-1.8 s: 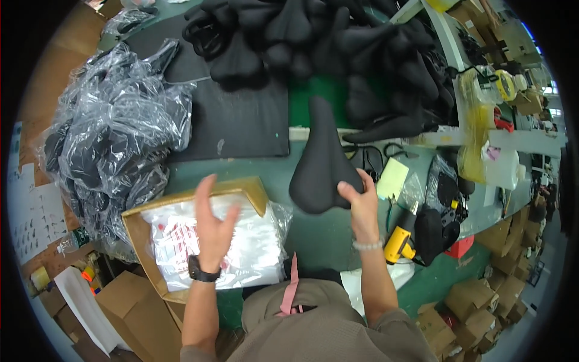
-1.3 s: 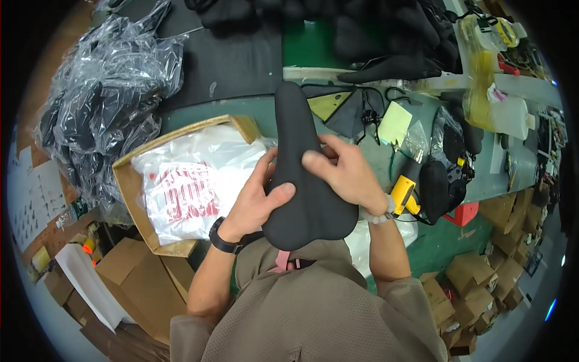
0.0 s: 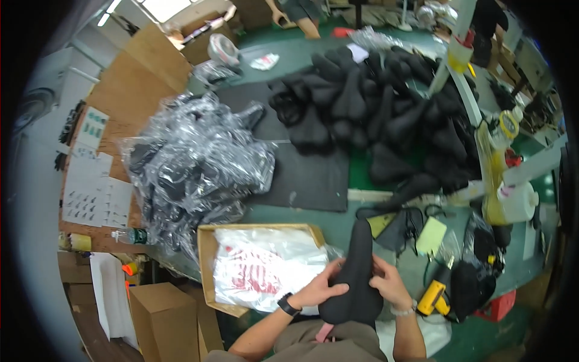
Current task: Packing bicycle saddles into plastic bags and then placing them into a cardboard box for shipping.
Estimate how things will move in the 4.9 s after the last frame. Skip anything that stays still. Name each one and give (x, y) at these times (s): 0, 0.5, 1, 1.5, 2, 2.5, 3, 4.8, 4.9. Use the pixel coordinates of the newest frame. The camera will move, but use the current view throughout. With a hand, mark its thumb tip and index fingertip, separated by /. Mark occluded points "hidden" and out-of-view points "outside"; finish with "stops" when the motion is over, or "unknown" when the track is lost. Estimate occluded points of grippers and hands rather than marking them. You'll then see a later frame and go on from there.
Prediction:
black bicycle saddle: (356, 281) (358, 289) (356, 281) (357, 279) (358, 277) (357, 277) (357, 282) (307, 276) (307, 274)
left hand: (346, 287)/(344, 257) (361, 284)/(350, 264) (356, 275)/(352, 257) (357, 271)/(350, 255) (359, 274)/(349, 255) (358, 278)/(349, 255) (359, 281)/(349, 259) (282, 269)/(288, 273) (278, 267)/(284, 270)
right hand: (367, 279)/(365, 253) (367, 287)/(363, 263) (371, 288)/(370, 264) (368, 276)/(369, 256) (371, 280)/(370, 257) (367, 279)/(373, 261) (366, 284)/(372, 266) (325, 308)/(334, 282) (326, 308)/(335, 282)

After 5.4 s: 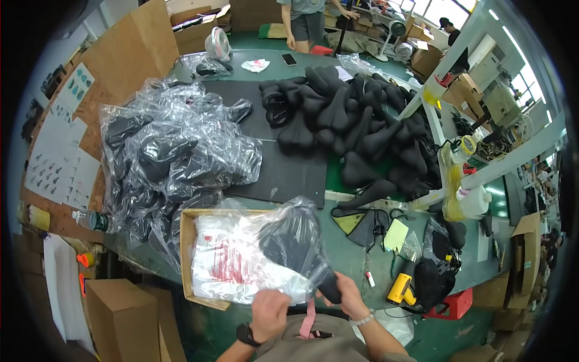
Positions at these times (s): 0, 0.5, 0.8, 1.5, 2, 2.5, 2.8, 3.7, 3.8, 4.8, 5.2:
black bicycle saddle: (297, 244) (279, 233) (165, 155) hidden hidden hidden hidden hidden hidden hidden hidden
black bicycle saddle: (371, 194) (371, 194) (371, 194) (349, 214) (343, 227) (348, 246) (353, 248) (344, 266) (345, 266) (290, 256) (291, 228)
clear plastic bag: (291, 243) (291, 233) (169, 160) hidden hidden hidden hidden hidden hidden hidden hidden
clear plastic bag: hidden hidden hidden (253, 262) (253, 262) (253, 262) (253, 262) (252, 266) (251, 266) (279, 237) (299, 225)
left hand: (297, 308)/(298, 305) (287, 256)/(295, 256) (163, 181)/(173, 174) (307, 276)/(297, 273) (285, 273)/(283, 275) (331, 256)/(314, 229) (341, 262)/(323, 229) (286, 270)/(283, 272) (282, 270)/(281, 272) (314, 299)/(316, 292) (295, 271)/(297, 265)
right hand: (332, 276)/(320, 272) (298, 281)/(302, 257) (320, 269)/(323, 257) (356, 201)/(357, 206) (341, 259)/(358, 247) (341, 291)/(364, 266) (348, 294)/(366, 268) (340, 288)/(350, 281) (342, 287)/(345, 284) (328, 282)/(321, 273) (307, 279)/(313, 257)

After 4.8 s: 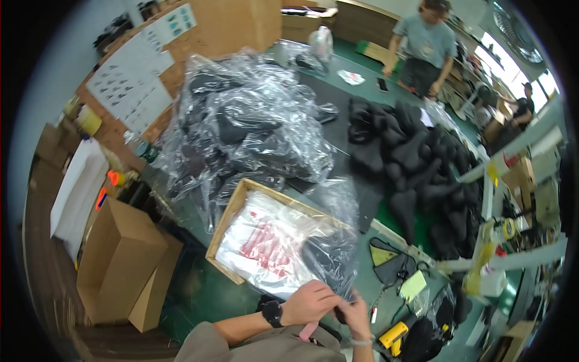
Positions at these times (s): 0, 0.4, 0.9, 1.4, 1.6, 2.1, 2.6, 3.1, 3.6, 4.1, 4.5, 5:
black bicycle saddle: (330, 261) (342, 237) (270, 131) hidden hidden hidden hidden hidden hidden hidden hidden hidden
black bicycle saddle: (404, 208) (404, 208) (404, 208) (403, 211) (401, 213) (362, 275) (323, 268) (344, 262) (290, 172) hidden hidden hidden
black bicycle saddle: hidden hidden hidden (460, 222) (460, 222) (460, 222) (460, 222) (460, 222) (460, 222) (460, 222) (460, 225) (390, 297)
clear plastic bag: (329, 240) (349, 237) (253, 130) hidden hidden hidden hidden hidden hidden hidden hidden hidden
clear plastic bag: hidden hidden (286, 254) (286, 254) (286, 254) (287, 253) (285, 251) (343, 249) (297, 176) hidden hidden hidden
left hand: (332, 308)/(337, 303) (327, 276)/(329, 272) (256, 149)/(260, 156) (315, 276)/(308, 274) (308, 275)/(304, 275) (309, 266)/(307, 267) (293, 247)/(297, 252) (315, 315)/(322, 310) (291, 206)/(293, 193) (315, 268)/(312, 257) (334, 277)/(333, 275) (351, 285)/(367, 269)
right hand: (348, 299)/(345, 288) (334, 288)/(346, 272) (344, 285)/(350, 277) (400, 235)/(415, 229) (395, 242)/(404, 239) (350, 296)/(354, 290) (321, 305)/(340, 282) (357, 300)/(352, 292) (332, 285)/(347, 266) (397, 249)/(400, 254) (456, 225)/(452, 226) (376, 311)/(376, 300)

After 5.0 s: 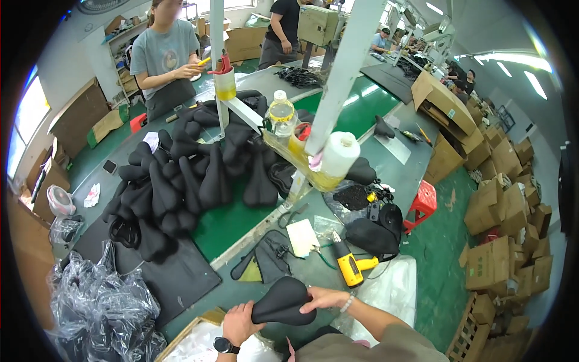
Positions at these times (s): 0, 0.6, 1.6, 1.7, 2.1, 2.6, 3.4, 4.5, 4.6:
black bicycle saddle: (285, 303) (269, 306) (231, 347) (235, 350) (225, 348) (237, 332) (225, 353) outside outside
left hand: (263, 325)/(251, 304) (305, 342)/(290, 333) (230, 349)/(235, 348) (217, 356)/(223, 355) (231, 356)/(230, 352) (237, 345)/(241, 345) outside/(209, 361) outside outside
right hand: (300, 311)/(292, 299) (286, 308)/(286, 305) (273, 353)/(254, 333) (277, 354)/(255, 338) (272, 358)/(252, 339) (284, 352)/(268, 325) (266, 359)/(246, 342) outside/(214, 342) (240, 339)/(234, 321)

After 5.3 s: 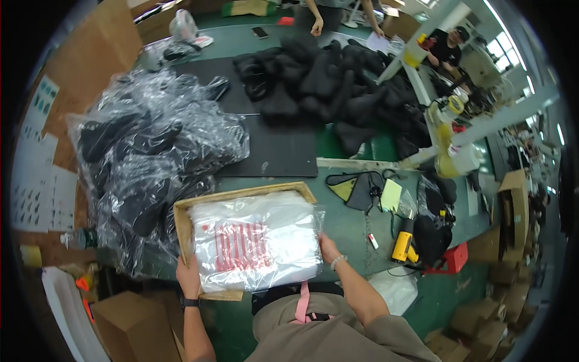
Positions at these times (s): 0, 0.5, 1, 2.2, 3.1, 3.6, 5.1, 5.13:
cardboard box of plastic bags: (248, 241) (249, 242) (276, 247) (280, 256) (262, 117) (254, 93) (360, 12) (360, 12)
black corded tool bundle: (375, 191) (375, 191) (375, 191) (375, 191) (375, 191) (375, 191) (379, 200) (380, 202)
left hand: (193, 256)/(187, 254) (187, 257)/(186, 261) (217, 262)/(210, 263) (215, 255)/(222, 253) (223, 156)/(237, 148) (220, 120)/(231, 116) (258, 149)/(258, 138) (283, 157)/(285, 141)
right hand: (322, 229)/(309, 236) (307, 234)/(305, 236) (336, 248)/(335, 249) (341, 249)/(339, 250) (329, 60)/(324, 64) (314, 40)/(314, 43) (370, 209)/(385, 203) (373, 213)/(387, 207)

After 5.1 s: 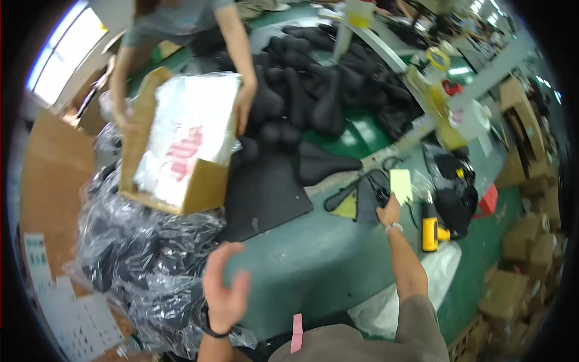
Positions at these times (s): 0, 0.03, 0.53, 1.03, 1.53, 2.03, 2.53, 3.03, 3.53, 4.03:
black corded tool bundle: (382, 195) (383, 196) (352, 112) (284, 75) (350, 189) (378, 233) (378, 229) stops
left hand: (217, 262)/(211, 246) (241, 279)/(234, 258) unknown
right hand: (376, 206)/(389, 193) (381, 208)/(392, 195) (349, 127)/(360, 119) (280, 91)/(295, 78) (348, 204)/(356, 191) (372, 242)/(387, 234) (374, 238)/(391, 231) (374, 235)/(390, 229) (375, 237)/(391, 229) (373, 240)/(389, 232)

